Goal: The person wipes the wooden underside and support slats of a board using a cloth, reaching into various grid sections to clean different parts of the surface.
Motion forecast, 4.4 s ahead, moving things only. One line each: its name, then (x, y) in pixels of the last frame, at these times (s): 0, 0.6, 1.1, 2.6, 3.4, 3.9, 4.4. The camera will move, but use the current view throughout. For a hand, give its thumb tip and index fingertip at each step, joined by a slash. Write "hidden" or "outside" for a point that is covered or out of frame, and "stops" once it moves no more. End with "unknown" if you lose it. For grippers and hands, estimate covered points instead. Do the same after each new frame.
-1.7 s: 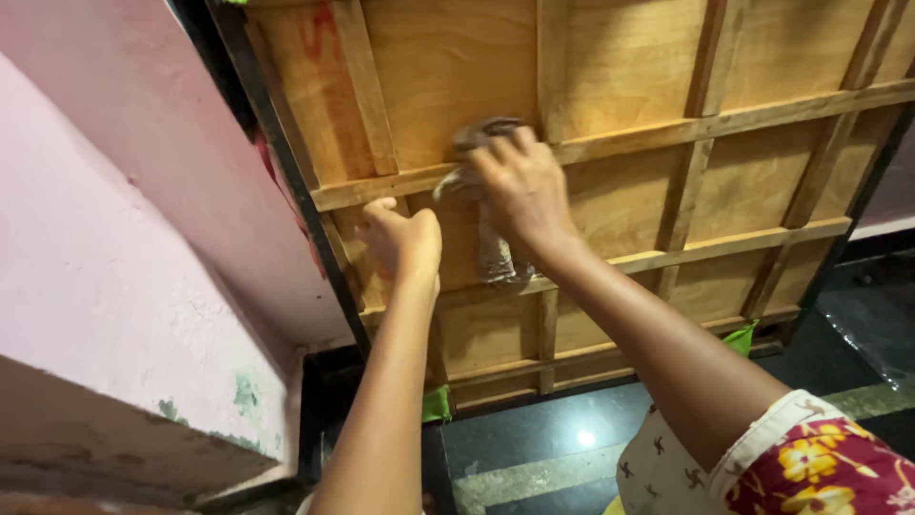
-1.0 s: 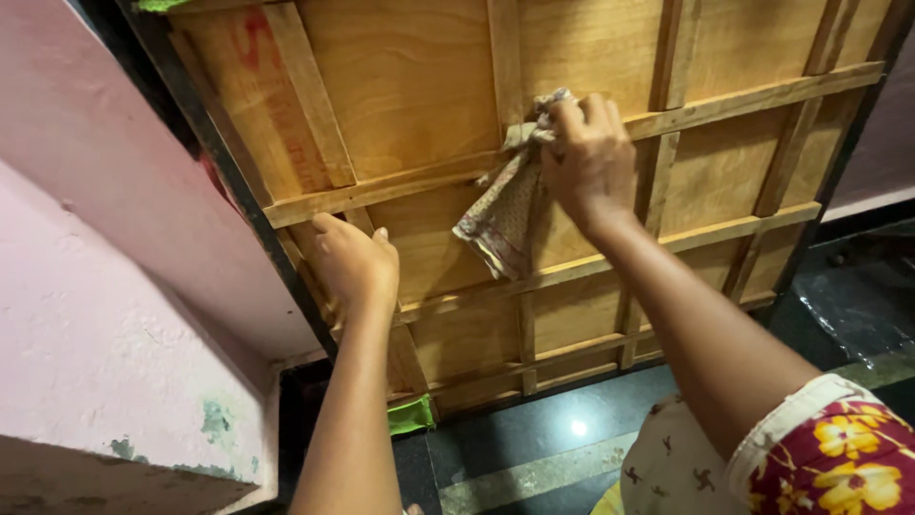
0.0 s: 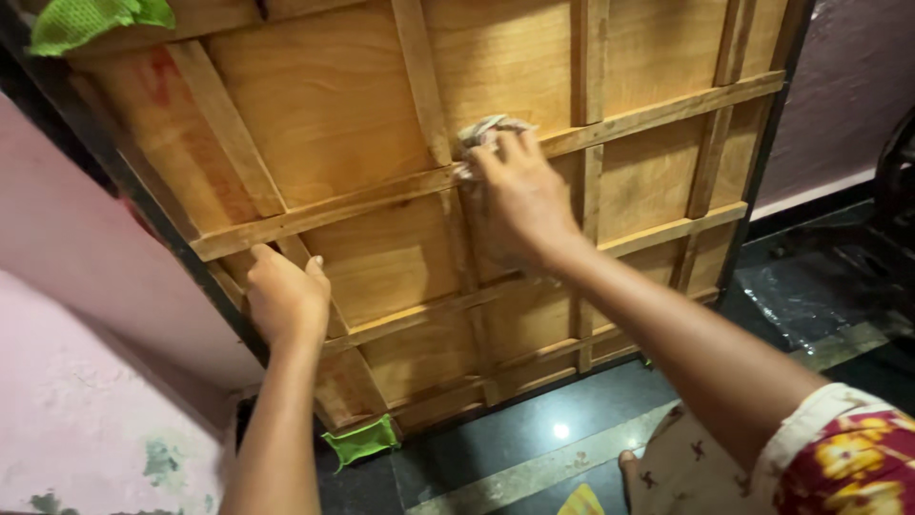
beige patterned cleaning cloth: (489, 150) (543, 184) (457, 224) (492, 213) (534, 254) (558, 154) (562, 181)
left hand: (318, 261)/(276, 263) (321, 263)/(282, 269) (317, 263)/(286, 284) (319, 265)/(284, 275) (301, 264)/(268, 273) stops
right hand: (486, 177)/(483, 147) (562, 156)/(546, 127) (465, 186)/(439, 164) (504, 200)/(486, 180) (531, 267)/(534, 238) (538, 218)/(551, 161) (553, 206)/(556, 185)

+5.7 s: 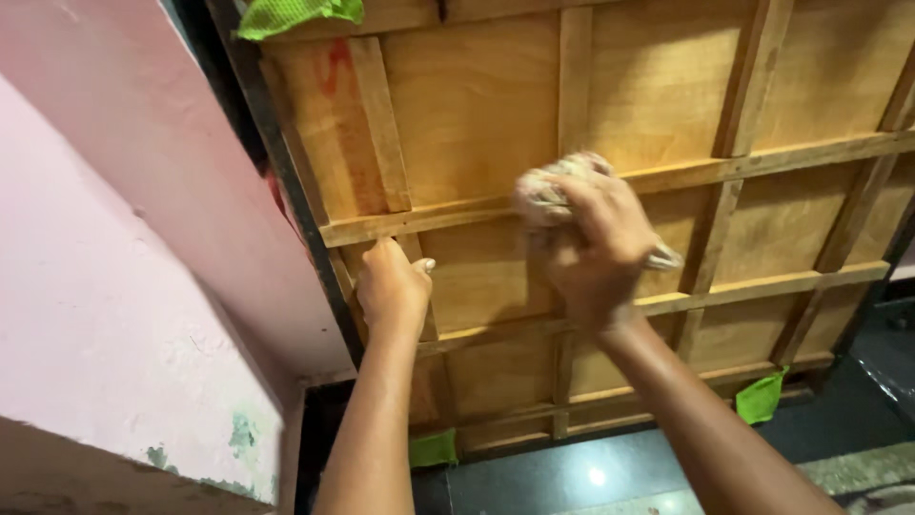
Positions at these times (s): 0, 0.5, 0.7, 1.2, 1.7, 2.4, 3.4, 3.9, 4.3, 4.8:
beige patterned cleaning cloth: (555, 193) (493, 237) (474, 284) (400, 277) (357, 257) (371, 325) (533, 269) (543, 298) (575, 357) (667, 176)
left hand: (430, 265)/(400, 264) (422, 269)/(395, 268) (415, 274)/(392, 269) (377, 297)/(388, 281) (324, 306)/(324, 308) (349, 312)/(340, 313) (460, 350)/(447, 333) (488, 324)/(489, 329) (499, 322)/(489, 314) (583, 270)/(564, 265)
right hand: (545, 203)/(554, 180) (484, 294)/(472, 248) (486, 295)/(467, 272) (435, 300)/(418, 280) (382, 286)/(371, 269) (398, 367)/(405, 362) (536, 298)/(535, 289) (538, 322)/(534, 304) (589, 359)/(575, 320) (631, 245)/(632, 187)

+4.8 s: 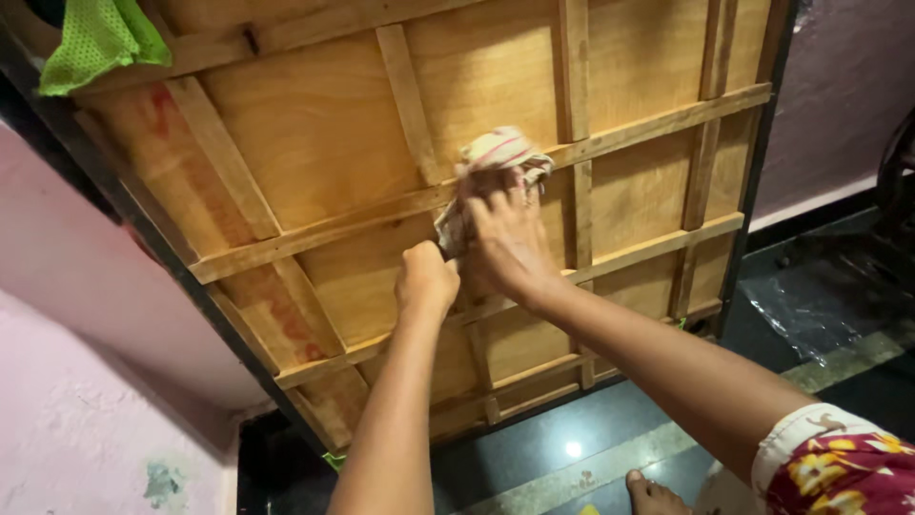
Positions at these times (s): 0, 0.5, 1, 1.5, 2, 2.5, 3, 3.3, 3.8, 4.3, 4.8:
beige patterned cleaning cloth: (495, 166) (521, 169) (551, 159) (596, 133) (586, 232) (582, 183) (587, 215) (623, 169) (629, 220) (584, 267) (619, 61)
right hand: (480, 235)/(464, 181) (537, 174)/(523, 150) (568, 168)/(560, 149) (618, 157)/(624, 112) (597, 244)/(617, 219) (599, 188)/(625, 171) (614, 195)/(623, 192) (653, 144)/(663, 141) (635, 203)/(646, 194) (582, 269)/(595, 251) (589, 125)/(618, 75)

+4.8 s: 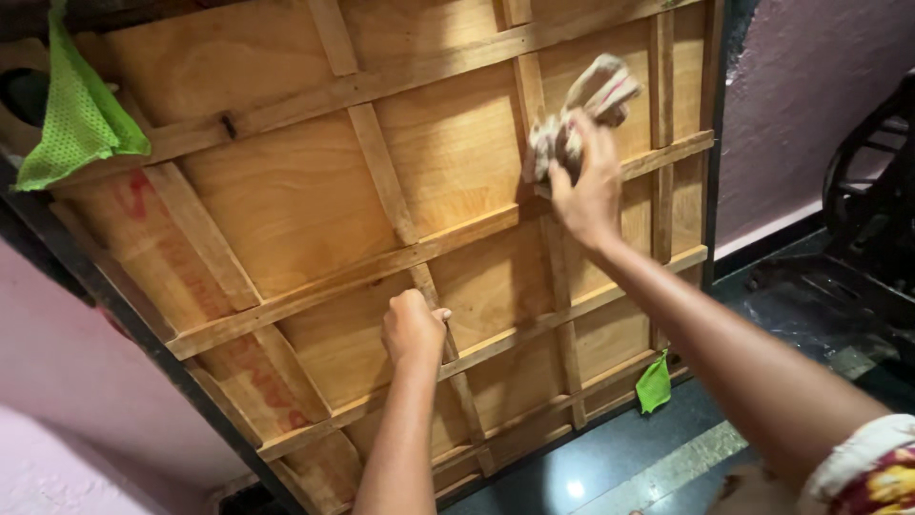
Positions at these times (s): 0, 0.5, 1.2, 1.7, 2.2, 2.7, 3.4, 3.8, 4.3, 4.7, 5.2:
beige patterned cleaning cloth: (579, 117) (613, 149) (584, 157) (664, 68) (662, 143) (705, 108) (692, 154) (684, 214) (699, 149) (674, 232) (660, 195)
right hand: (559, 174)/(580, 129) (644, 179)/(622, 143) (604, 188)/(606, 157) (669, 115)/(690, 63) (693, 165)/(697, 124) (674, 114)/(691, 91) (687, 184)/(701, 155) (686, 239)/(686, 220) (702, 172)/(705, 144) (677, 248)/(670, 228) (658, 226)/(647, 199)

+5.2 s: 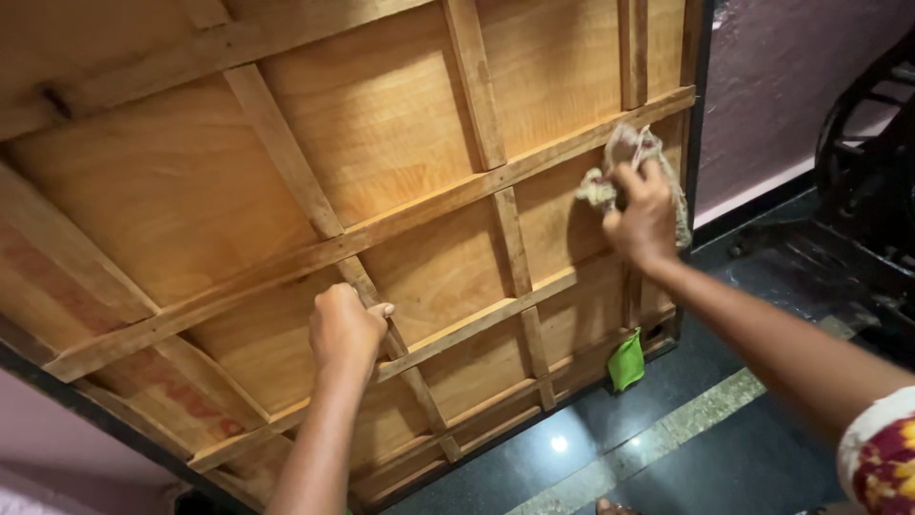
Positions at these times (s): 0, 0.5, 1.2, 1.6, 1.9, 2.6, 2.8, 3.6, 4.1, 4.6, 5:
beige patterned cleaning cloth: (629, 169) (591, 257) (613, 223) (578, 264) (504, 311) (469, 330) (405, 355) (446, 319) (445, 354) (409, 363) (477, 327)
right hand: (626, 205)/(614, 173) (578, 277)/(568, 254) (615, 250)/(612, 242) (567, 290)/(556, 274) (517, 346)/(504, 333) (470, 355)/(455, 329) (422, 377)/(403, 350) (456, 342)/(453, 320) (485, 357)/(475, 327) (423, 385)/(425, 349) (471, 344)/(475, 326)

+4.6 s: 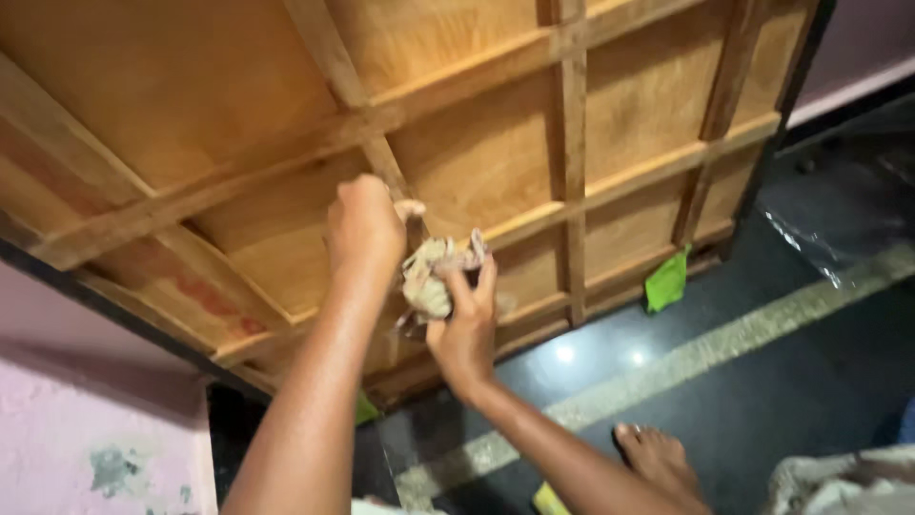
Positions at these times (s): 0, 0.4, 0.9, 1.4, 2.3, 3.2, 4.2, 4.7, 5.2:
beige patterned cleaning cloth: (436, 276) (517, 243) (429, 271) (302, 326) (188, 364) (296, 333) (497, 220) (558, 125) (558, 198)
left hand: (416, 205)/(386, 214) (418, 215)/(388, 223) (378, 233)/(359, 222) (233, 331)/(218, 319) (197, 368)/(212, 367) (273, 362)/(262, 352) (400, 264)/(407, 271) (407, 262)/(415, 267) (409, 257)/(418, 260)
right hand: (451, 302)/(456, 263) (507, 262)/(515, 241) (432, 294)/(432, 267) (322, 340)/(302, 315) (199, 426)/(156, 395) (344, 343)/(309, 330) (507, 275)/(492, 231) (555, 168)/(560, 135) (567, 224)/(578, 197)

